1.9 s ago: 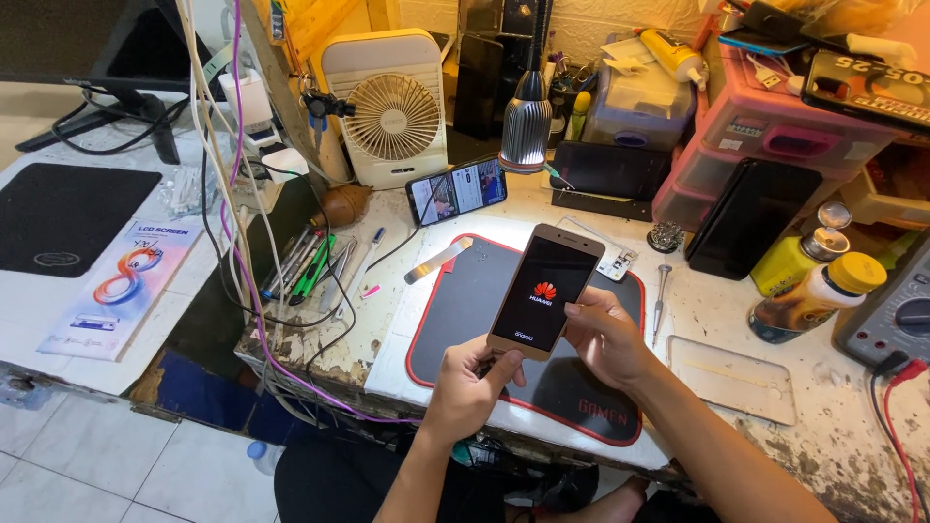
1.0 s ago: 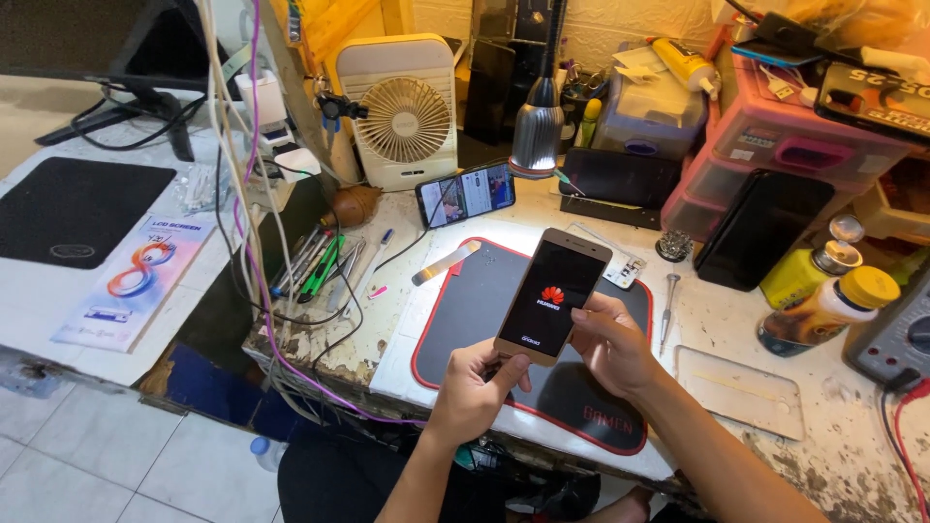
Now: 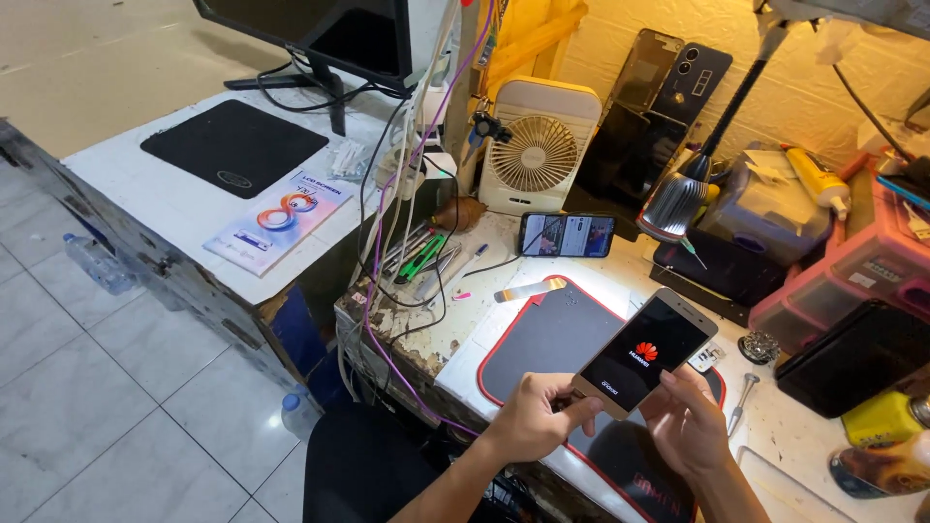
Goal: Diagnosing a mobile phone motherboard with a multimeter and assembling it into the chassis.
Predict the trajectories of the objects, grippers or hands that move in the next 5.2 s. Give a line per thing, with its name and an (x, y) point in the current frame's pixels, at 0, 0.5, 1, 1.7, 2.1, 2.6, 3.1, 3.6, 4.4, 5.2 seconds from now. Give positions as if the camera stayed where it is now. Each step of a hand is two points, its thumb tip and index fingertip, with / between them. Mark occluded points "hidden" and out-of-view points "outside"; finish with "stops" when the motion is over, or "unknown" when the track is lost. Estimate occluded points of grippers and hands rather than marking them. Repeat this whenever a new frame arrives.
right hand: (659, 373)/(648, 370) (655, 373)/(643, 357) (657, 377)/(673, 399) (670, 374)/(655, 372) (667, 368)/(654, 351) (666, 367)/(653, 333) (658, 378)/(638, 354) (659, 379)/(635, 357) (658, 378)/(633, 355) (659, 379)/(636, 365)

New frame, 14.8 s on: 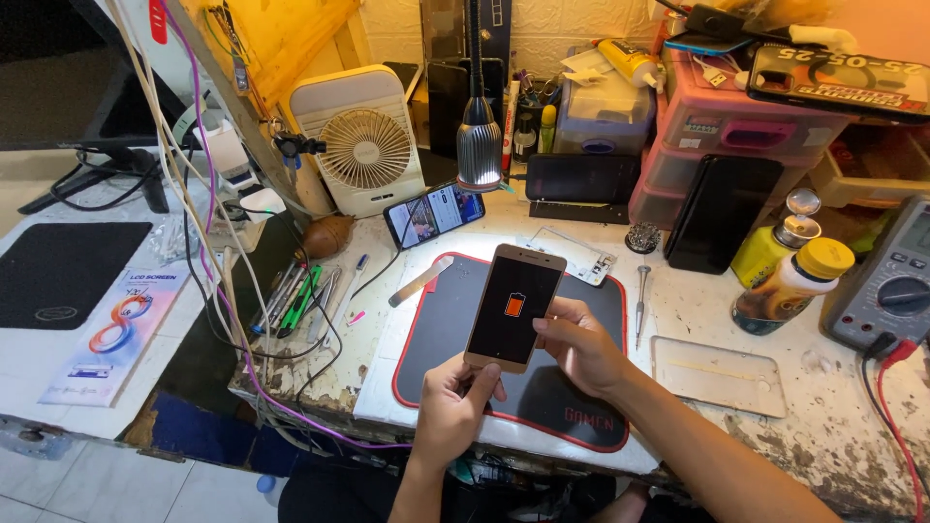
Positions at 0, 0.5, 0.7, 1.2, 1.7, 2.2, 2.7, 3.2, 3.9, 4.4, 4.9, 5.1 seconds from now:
left hand: (497, 365)/(502, 387) (496, 366)/(502, 390) (496, 365)/(501, 389) (498, 365)/(501, 391) (497, 367)/(500, 392) (496, 366)/(499, 394) (496, 368)/(499, 395) (487, 371)/(488, 401) (480, 375)/(486, 400) (481, 374)/(486, 400) (487, 372)/(493, 374) (484, 369)/(492, 365)
right hand: (534, 323)/(514, 318) (534, 323)/(514, 321) (534, 323)/(514, 321) (535, 325)/(516, 322) (535, 323)/(518, 324) (535, 324)/(518, 325) (532, 328)/(514, 324) (540, 327)/(531, 318) (545, 325)/(540, 324) (534, 331)/(514, 318) (521, 337)/(510, 331) (513, 348)/(502, 315)

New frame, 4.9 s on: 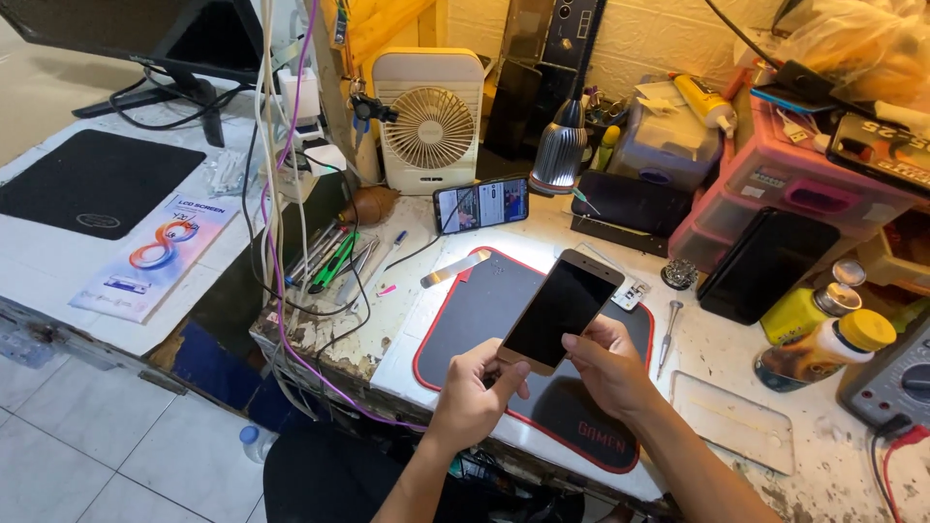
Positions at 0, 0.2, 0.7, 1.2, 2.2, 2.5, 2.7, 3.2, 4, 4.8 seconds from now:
gold Huawei smartphone: (561, 311) (560, 310) (558, 312) (568, 309) (557, 320) (551, 331) stops
left hand: (530, 364)/(530, 369) (529, 361)/(532, 359) (525, 363)/(510, 322) (526, 361)/(508, 323) (518, 288)/(533, 259) (534, 289)/(560, 259) (531, 296)/(556, 266) (528, 294)/(554, 268) (528, 300)/(553, 274) (531, 302)/(556, 275)
right hand: (565, 339)/(552, 331) (554, 348)/(546, 315) (535, 365)/(541, 310) (540, 358)/(558, 285) (545, 375)/(538, 305) (549, 386)/(537, 310) (550, 388)/(533, 319) (548, 386)/(532, 321) (547, 386)/(532, 322) (546, 386)/(533, 312)

